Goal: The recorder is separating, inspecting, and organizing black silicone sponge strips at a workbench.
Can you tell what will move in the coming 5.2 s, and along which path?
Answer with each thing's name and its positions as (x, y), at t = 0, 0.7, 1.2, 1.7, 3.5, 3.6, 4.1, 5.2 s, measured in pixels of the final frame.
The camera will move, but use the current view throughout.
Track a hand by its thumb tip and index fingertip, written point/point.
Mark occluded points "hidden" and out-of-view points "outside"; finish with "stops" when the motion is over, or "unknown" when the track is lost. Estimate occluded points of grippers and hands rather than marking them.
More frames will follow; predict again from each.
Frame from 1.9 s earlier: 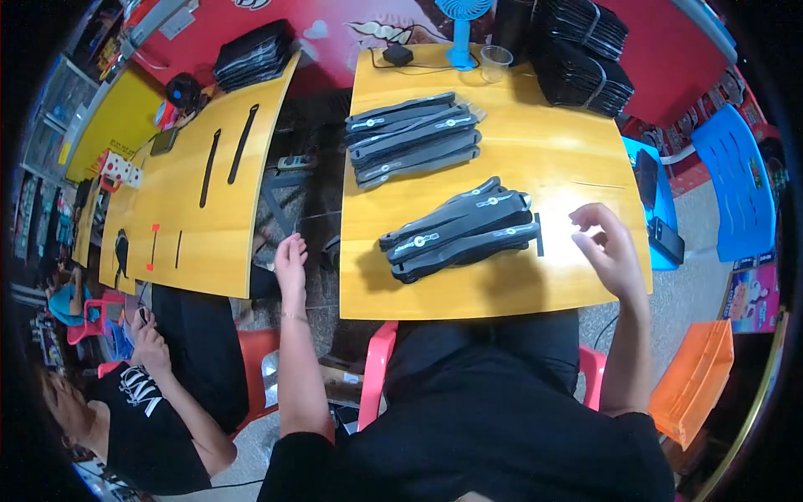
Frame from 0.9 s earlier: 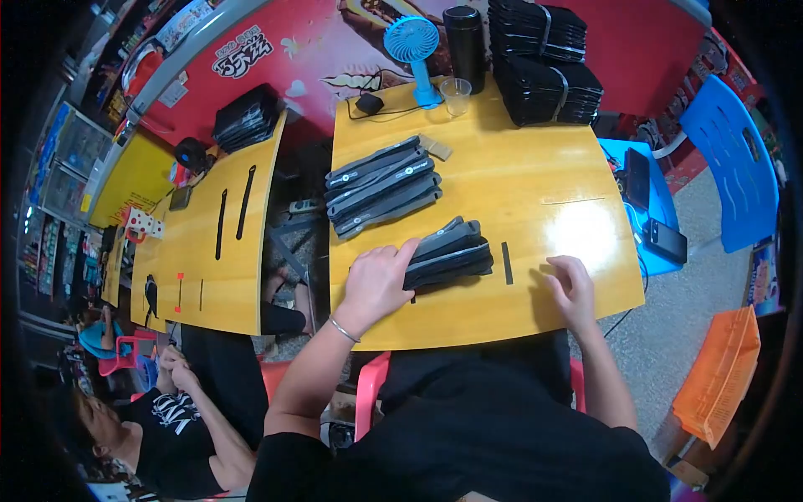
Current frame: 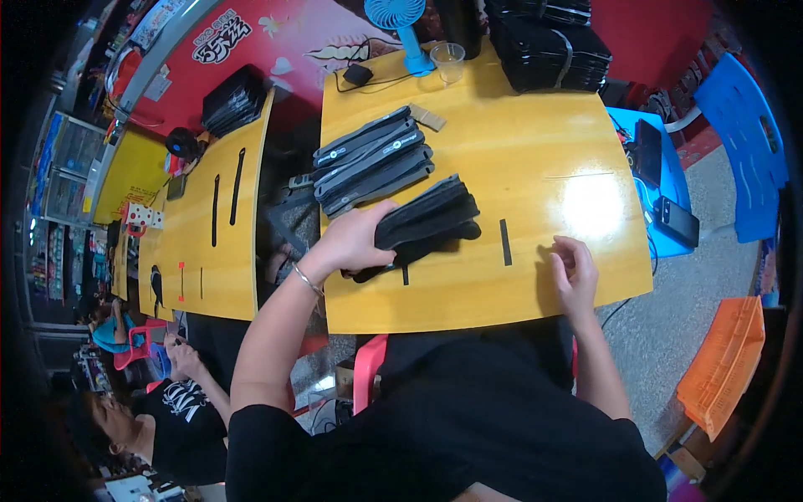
bundle of black straps: (412, 226) (406, 237) (296, 208) (376, 114) (337, 103) (334, 101) (343, 92) hidden
pile of black straps: (373, 161) (373, 161) (373, 161) (373, 161) (350, 134) (347, 131) (348, 126) (352, 123)
small brown cardboard piece: (427, 117) (427, 117) (427, 117) (427, 117) (471, 99) (471, 94) (478, 99) (478, 99)
left hand: (394, 253)/(400, 208) (387, 270)/(387, 221) (297, 251)/(274, 200) (357, 143)/(353, 103) (361, 145)/(385, 147) (359, 142)/(381, 149) (345, 93)/(330, 77) (380, 137)/(358, 93)
right hand: (555, 254)/(560, 238) (437, 236)/(436, 176) (389, 237)/(364, 158) (556, 297)/(575, 276) (491, 128)/(488, 107) (491, 123)/(490, 103) (395, 118)/(390, 94) (403, 154)/(415, 143)

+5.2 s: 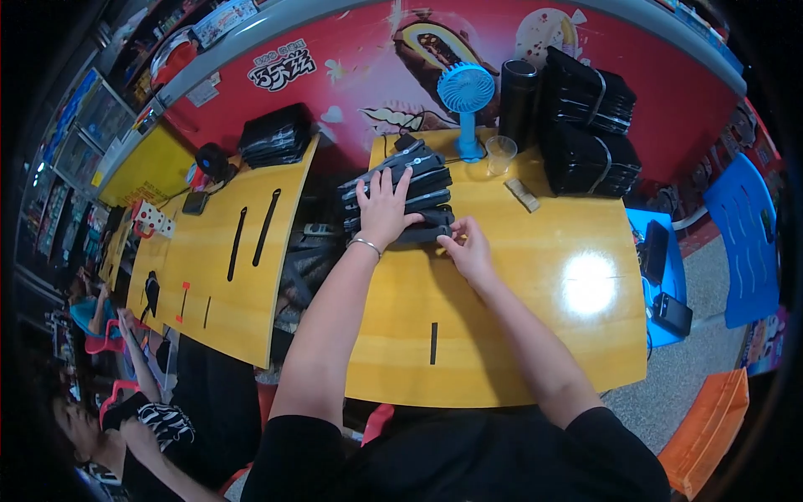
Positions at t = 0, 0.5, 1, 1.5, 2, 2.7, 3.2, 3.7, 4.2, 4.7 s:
thin stack of black straps: (414, 235) (412, 252) (415, 239) (485, 280) (522, 323) (474, 369) (434, 354) (422, 347) (409, 337) (417, 319)
thin wooden stick: (594, 275) (594, 275) (594, 275) (594, 275) (594, 275) (594, 275) (594, 275) (594, 275) (591, 275) (564, 302)
left hand: (423, 215)/(411, 167) (423, 215)/(413, 168) (423, 215)/(413, 169) (424, 214)/(414, 170) (429, 217)/(418, 169) (494, 376)/(486, 347) (461, 365)/(456, 340) (461, 364)/(446, 328) (440, 358)/(419, 318) (424, 347)/(421, 317)
right hand: (442, 236)/(455, 227) (445, 235)/(455, 229) (443, 219)/(446, 222) (471, 221)/(468, 232) (524, 258)/(500, 260) (532, 318)/(514, 301) (494, 366)/(493, 352) (475, 371)/(475, 356) (597, 276)/(597, 255) (570, 303)/(567, 295)

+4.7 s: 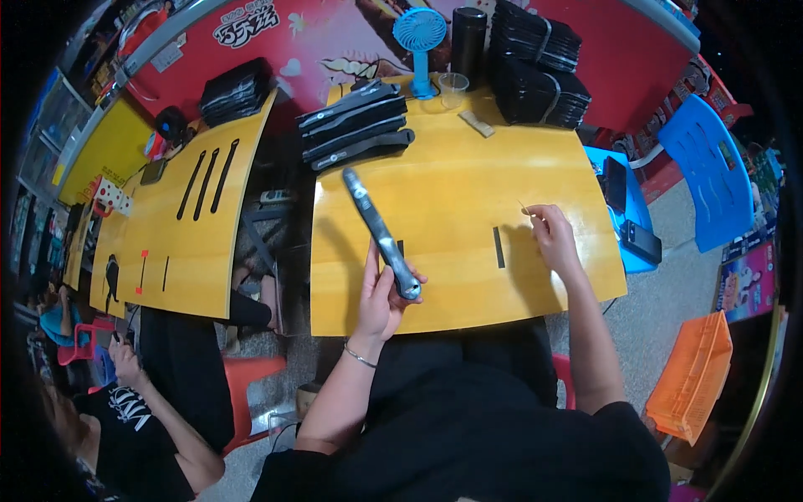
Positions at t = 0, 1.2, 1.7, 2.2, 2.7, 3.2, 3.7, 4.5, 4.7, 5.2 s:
thin stack of black straps: (381, 235) (392, 247) (390, 254) (385, 266) (384, 295) (410, 334) (397, 323) (387, 287) (386, 284) (392, 311)
thin wooden stick: (532, 220) hidden (468, 299) (471, 297) stops
left hand: (392, 263)/(386, 235) (443, 275)/(436, 261) (450, 280)/(443, 269) (457, 286)/(443, 271) (460, 291)/(438, 276) stops
right hand: (538, 218)/(533, 211) (483, 293)/(474, 271) (476, 298)/(465, 279) (477, 295)/(465, 280) (476, 296)/(467, 280) (477, 295)/(471, 278) (474, 298)/(468, 283) (480, 289)/(470, 280) stops

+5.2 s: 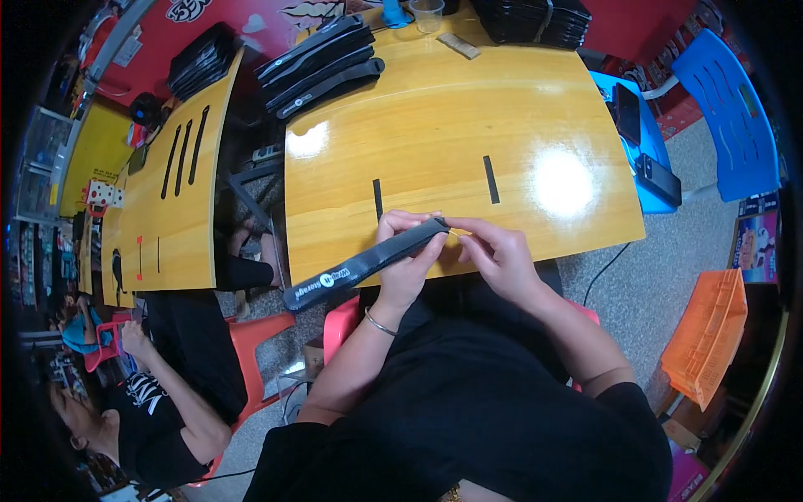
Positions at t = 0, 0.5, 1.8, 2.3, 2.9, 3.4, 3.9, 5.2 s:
thin stack of black straps: (368, 262) (360, 249) (416, 301) (371, 266) (356, 237) (361, 211) (369, 202) (429, 210)
thin wooden stick: (459, 235) (459, 235) (457, 232) (458, 231) hidden hidden (468, 233) (486, 232)
left hand: (446, 233)/(421, 221) (448, 234)/(421, 223) (449, 236)/(427, 233) (447, 234)/(424, 225) (447, 233)/(421, 215) (444, 231)/(426, 206) (446, 241)/(433, 199) (433, 280)/(443, 250)
right hand: (467, 236)/(455, 218) (468, 235)/(454, 217) (466, 233)/(457, 216) (463, 235)/(451, 216) (463, 232)/(451, 220) (465, 226)/(455, 215) (456, 245)/(457, 233) (466, 246)/(466, 229)

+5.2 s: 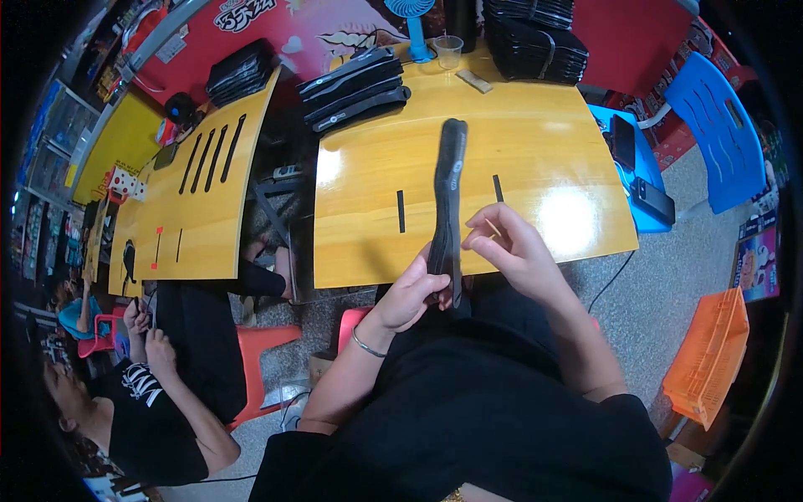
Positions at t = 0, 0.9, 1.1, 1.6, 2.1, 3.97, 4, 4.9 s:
thin stack of black straps: (447, 213) (398, 236) (373, 220) (339, 202) (302, 192) (476, 149) (478, 152) (372, 164)
single black strap: hidden (529, 279) (552, 290) (516, 170) (447, 192) (542, 112) (544, 109) (500, 128)
thin wooden stick: (494, 230) hidden hidden (514, 238) (532, 223) (566, 101) (567, 98) (489, 103)
left hand: (448, 273)/(458, 249) (343, 233)/(342, 213) (309, 212)/(303, 204) (442, 246)/(403, 237) (400, 221)/(375, 227) (507, 191)/(487, 193) (506, 195)/(487, 196) (380, 186)/(413, 204)
right hand: (478, 241)/(478, 228) (552, 298)/(567, 295) (614, 323)/(618, 300) (491, 188)/(494, 181) (520, 183)/(507, 178) (533, 70)/(537, 75) (534, 70)/(539, 74) (497, 105)/(496, 98)

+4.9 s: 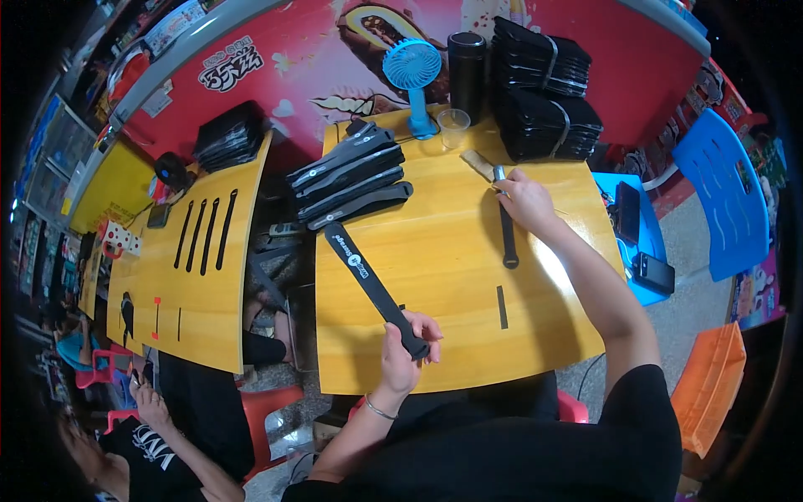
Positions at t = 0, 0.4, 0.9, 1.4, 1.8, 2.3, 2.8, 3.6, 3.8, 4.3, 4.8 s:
thin stack of black straps: (376, 291) (361, 299) (373, 302) (372, 350) (363, 370) (364, 400) (349, 381) (360, 345) (363, 342) (375, 360) (365, 364)
thin wooden stick: (497, 190) (493, 224) (484, 287) (466, 373) (466, 375) (487, 388) (480, 382) (468, 372) (472, 367) (466, 380) (452, 391)
left hand: (386, 318)/(419, 330) (373, 324)/(407, 334) (411, 329)/(423, 316) (446, 364)/(437, 332) (451, 374)/(435, 341) (453, 378)/(432, 355) (450, 368)/(427, 342) (442, 377)/(433, 342) (445, 380)/(439, 348) (447, 395)/(446, 365) (443, 407)/(444, 379)
right hand: (505, 193)/(504, 184) (506, 189)/(504, 175) (521, 200)/(521, 189) (483, 370)/(475, 342) (472, 378)/(469, 354) (467, 376)/(462, 360) (462, 367)/(452, 358) (459, 376)/(452, 364) (456, 378)/(451, 367) (459, 380)/(462, 379) (457, 379)/(459, 379)

